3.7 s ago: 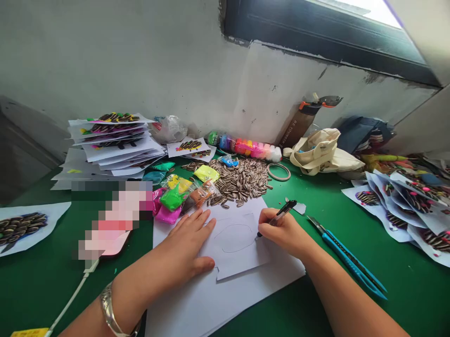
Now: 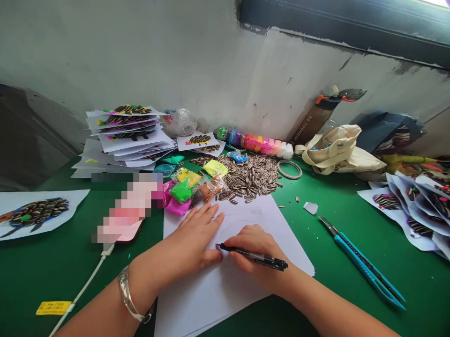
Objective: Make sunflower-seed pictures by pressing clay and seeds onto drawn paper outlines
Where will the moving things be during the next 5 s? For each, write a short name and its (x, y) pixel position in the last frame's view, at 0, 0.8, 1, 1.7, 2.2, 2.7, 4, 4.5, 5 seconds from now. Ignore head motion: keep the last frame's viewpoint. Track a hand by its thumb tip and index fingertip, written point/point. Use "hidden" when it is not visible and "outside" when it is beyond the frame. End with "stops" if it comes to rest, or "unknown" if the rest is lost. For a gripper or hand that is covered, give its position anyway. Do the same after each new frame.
black pen: (252, 256) (267, 242) (268, 238) (284, 255) (284, 257) (297, 245) (296, 246) (285, 254) (284, 254)
right hand: (232, 253)/(224, 252) (249, 241)/(243, 247) (250, 240)/(243, 244) (261, 250)/(253, 252) (262, 253)/(255, 257) (274, 241)/(269, 246) (276, 246)/(272, 253) (261, 248)/(256, 252) (261, 249)/(256, 255)

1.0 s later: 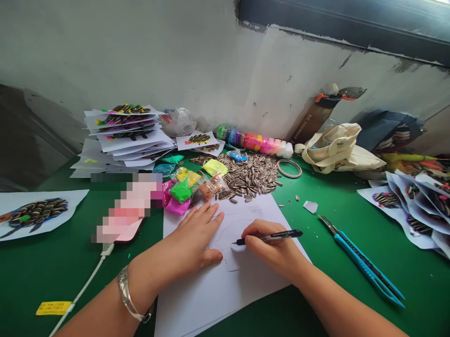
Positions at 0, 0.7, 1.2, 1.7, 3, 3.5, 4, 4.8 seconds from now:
black pen: (268, 237) (285, 255) (285, 256) (298, 244) (298, 245) (286, 253) (285, 254) (294, 244)
right hand: (250, 239)/(243, 243) (260, 250)/(253, 251) (262, 252)/(255, 256) (274, 240)/(269, 245) (276, 245)/(271, 252) (261, 247)/(256, 251) (261, 249)/(255, 254) (268, 238)/(263, 242)

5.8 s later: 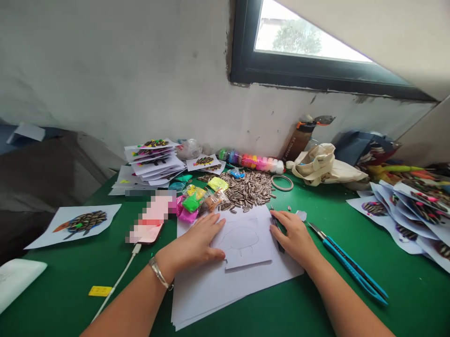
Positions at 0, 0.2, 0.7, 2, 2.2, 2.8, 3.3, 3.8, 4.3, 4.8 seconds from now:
black pen: (276, 231) (275, 218) (280, 206) stops
bag of green clay: (191, 203) (191, 203) (191, 202) (218, 200) (237, 214) (240, 217) (242, 219) (239, 223) (240, 228) (242, 230)
left hand: (226, 256)/(225, 221) (227, 240)/(227, 217) (202, 215)/(200, 201) (218, 206)/(216, 195) (238, 220)/(241, 207) (247, 228)/(250, 222) (246, 229)/(247, 234) (244, 228)/(244, 235) (246, 231)/(243, 241) (244, 232)/(238, 248)
right hand: (274, 224)/(270, 213) (274, 218)/(270, 211) (258, 226)/(251, 223) (246, 224)/(240, 221) (243, 223)/(235, 217) (244, 226)/(239, 223) (244, 225)/(243, 229) (241, 228)/(237, 229) (243, 229)/(237, 233) (247, 231)/(252, 243)

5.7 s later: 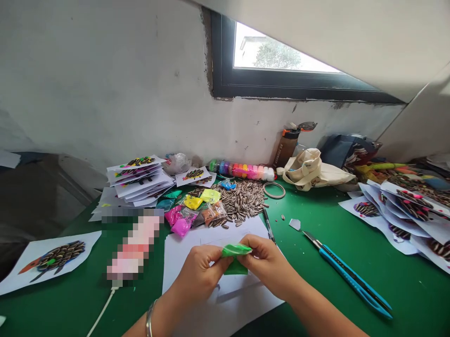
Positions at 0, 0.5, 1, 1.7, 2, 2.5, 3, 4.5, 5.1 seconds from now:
bag of green clay: (236, 256) (235, 254) (234, 253) (231, 256) (230, 256) (230, 252) (230, 257) (228, 262) (229, 257)
left hand: (235, 256)/(224, 276) (231, 253)/(226, 274) (231, 253)/(234, 265) (230, 251)/(236, 256) (228, 250)/(233, 256) (228, 244)/(232, 241) (226, 240)/(229, 243) (229, 245)/(228, 255) (227, 240)/(227, 251)
right hand: (235, 252)/(239, 261) (235, 253)/(233, 256) (247, 250)/(241, 241) (240, 252)/(237, 243) (241, 250)/(239, 247) (241, 243)/(239, 246) (239, 248)/(243, 261) (238, 253)/(235, 257) (242, 252)/(240, 256)

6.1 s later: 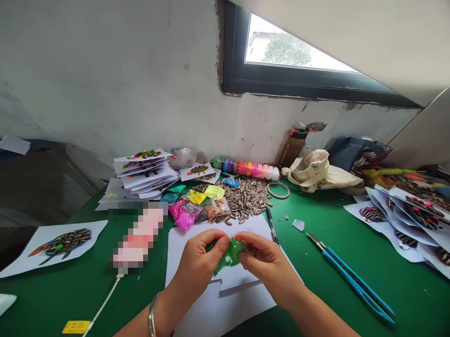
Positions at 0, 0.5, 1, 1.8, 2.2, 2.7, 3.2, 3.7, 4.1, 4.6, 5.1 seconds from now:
bag of green clay: (230, 253) (230, 256) (231, 256) (230, 260) (229, 254) (229, 263) (229, 262) (229, 266) (224, 255) (207, 230) (194, 207)
piece of green clay: hidden hidden hidden hidden hidden hidden hidden hidden (247, 248) (258, 231) (263, 230)
left hand: (230, 238)/(231, 246) (231, 238)/(233, 246) (230, 237)/(232, 246) (233, 236)/(233, 250) (229, 234)/(228, 250) (230, 237)/(230, 250) (229, 237)/(229, 250) (232, 240)/(231, 255) (227, 234)/(227, 245) (210, 216)/(209, 218) (193, 212)/(188, 200)
right hand: (238, 256)/(235, 245) (236, 257)/(235, 246) (235, 262)/(234, 252) (235, 267)/(229, 259) (236, 261)/(234, 252) (236, 273)/(239, 269) (235, 277)/(234, 273) (240, 284)/(242, 282) (236, 262)/(243, 258) (253, 229)/(257, 232) (258, 232)/(256, 220)

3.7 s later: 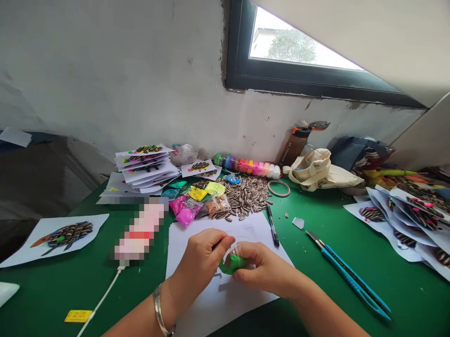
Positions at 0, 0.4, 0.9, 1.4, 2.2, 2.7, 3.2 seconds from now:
bag of green clay: (229, 260) (225, 249) (208, 224) (194, 203) (188, 209) stops
piece of green clay: hidden (247, 244) (259, 227) (263, 226) (244, 233) (230, 237) (217, 244)
left hand: (232, 235)/(231, 250) (228, 229)/(227, 240) (211, 212)/(210, 213) (194, 207)/(188, 195) (226, 205)/(238, 205) (211, 212)/(238, 202) (208, 225)/(220, 200)
right hand: (240, 278)/(241, 276) (236, 256)/(243, 253) (253, 225)/(257, 228) (259, 228)/(256, 216) (254, 211)/(249, 202) (230, 216)/(234, 193) (212, 255)/(219, 211)

